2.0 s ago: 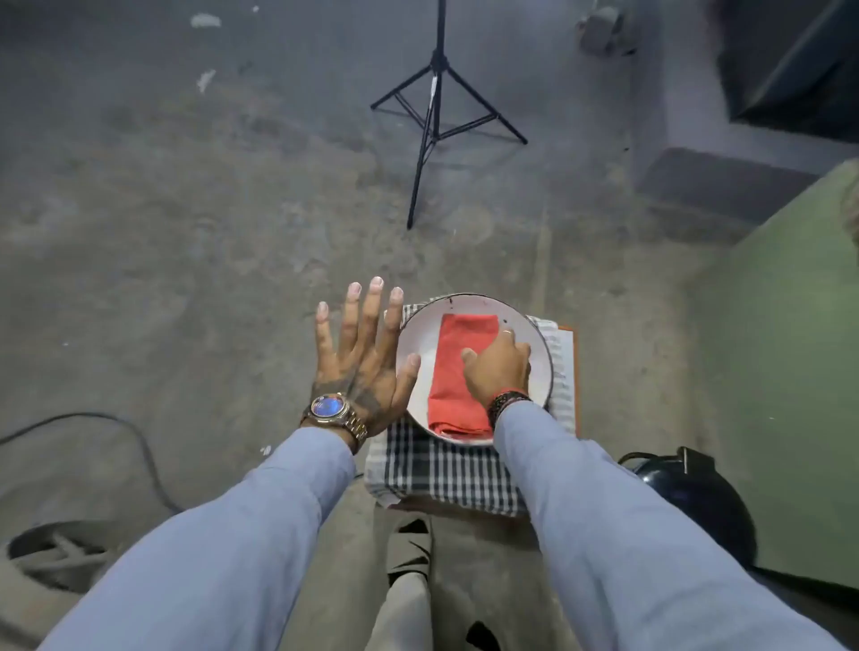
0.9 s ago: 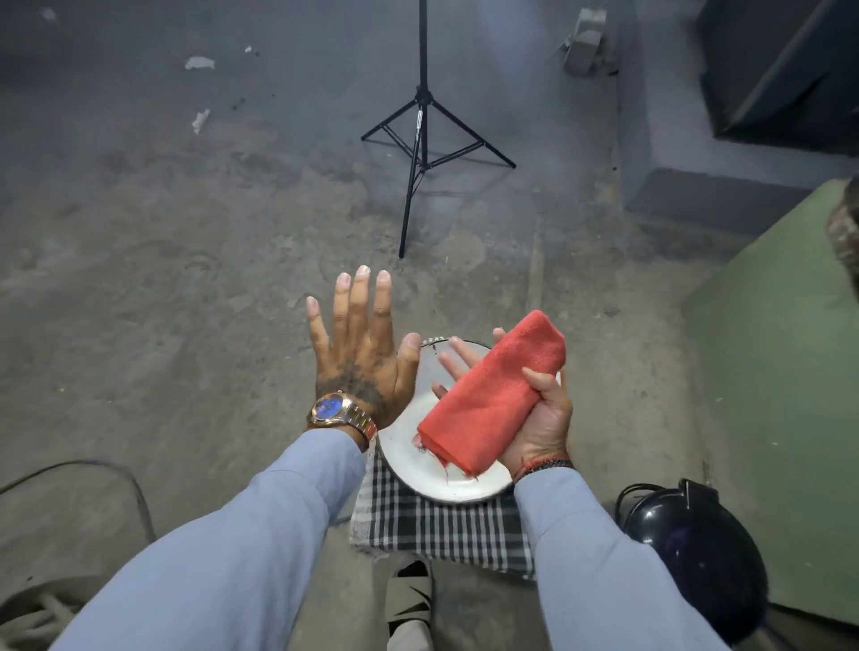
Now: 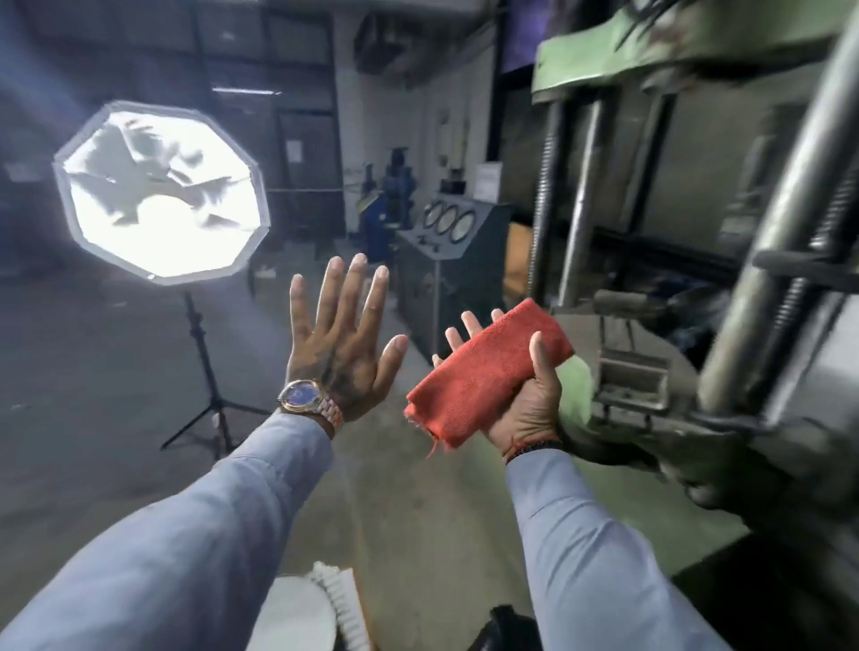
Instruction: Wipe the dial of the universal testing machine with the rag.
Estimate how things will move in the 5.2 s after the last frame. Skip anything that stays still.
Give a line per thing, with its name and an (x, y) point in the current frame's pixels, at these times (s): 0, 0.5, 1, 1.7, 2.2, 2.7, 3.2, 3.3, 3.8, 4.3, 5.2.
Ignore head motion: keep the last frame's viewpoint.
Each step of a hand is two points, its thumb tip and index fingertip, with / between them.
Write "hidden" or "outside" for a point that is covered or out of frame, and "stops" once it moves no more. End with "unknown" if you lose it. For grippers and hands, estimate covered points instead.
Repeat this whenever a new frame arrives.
red folded rag: (487, 375) outside hidden hidden hidden hidden hidden hidden hidden hidden hidden
left hand: (396, 333)/(373, 272) outside unknown
right hand: (516, 331)/(490, 315) outside unknown

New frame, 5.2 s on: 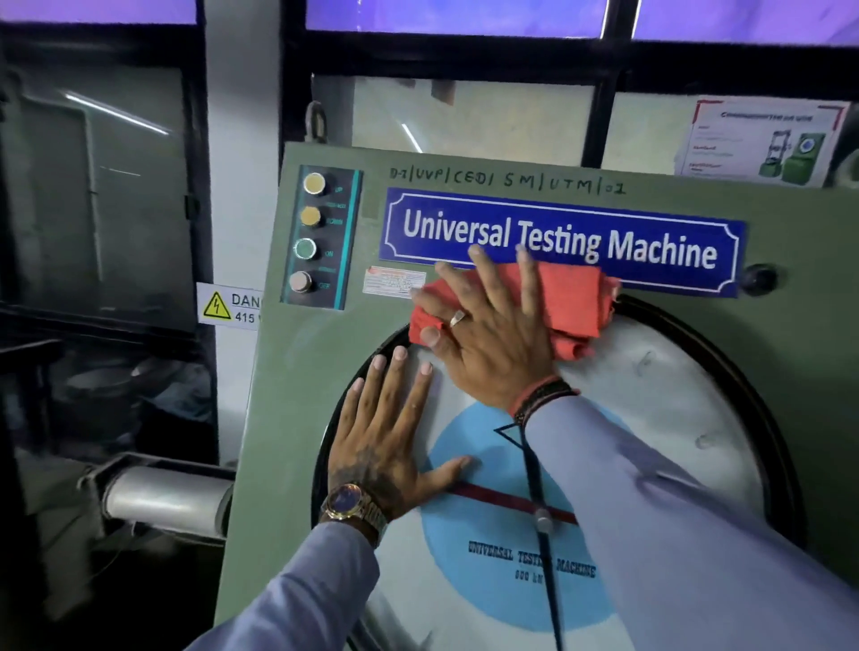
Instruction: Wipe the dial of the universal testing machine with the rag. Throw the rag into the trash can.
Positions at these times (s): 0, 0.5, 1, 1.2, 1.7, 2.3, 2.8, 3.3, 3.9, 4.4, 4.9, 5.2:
red folded rag: (517, 307) (599, 309) (706, 369) (629, 319) (544, 311) (718, 429) (545, 373) (513, 365) outside hidden hidden hidden
left hand: (468, 453)/(420, 363) (509, 440)/(476, 347) (510, 446)/(481, 350) (496, 452)/(459, 356) (490, 465)/(440, 368) (495, 445)/(454, 353) (453, 476)/(401, 383) (364, 420)/(310, 325) unknown
right hand: (427, 324)/(423, 287) (530, 302)/(540, 249) (627, 329)/(660, 283) (545, 312)/(552, 259) (476, 335)/(477, 266) (622, 396)/(666, 346) (464, 394)/(491, 319) (496, 352)/(484, 346) outside unknown

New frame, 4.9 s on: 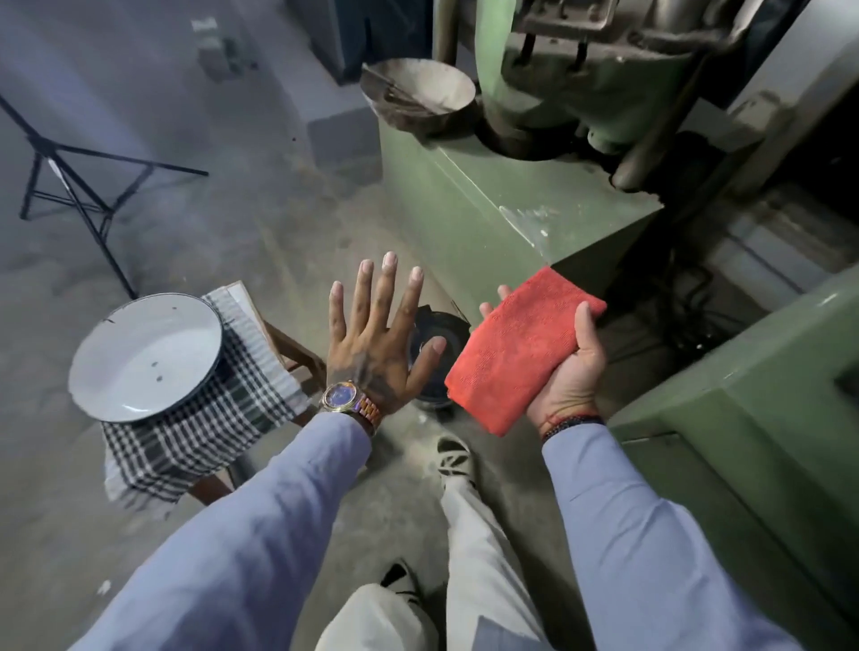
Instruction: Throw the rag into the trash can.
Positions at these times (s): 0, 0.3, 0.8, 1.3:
red folded rag: (521, 349) (497, 327) (481, 327) (454, 344)
left hand: (436, 333)/(408, 270) (422, 303)/(399, 252) (415, 281)/(393, 238) (412, 317)/(393, 277)
right hand: (567, 301)/(501, 293) (533, 280)/(477, 285) (507, 282)/(461, 295) (492, 306)/(455, 333)

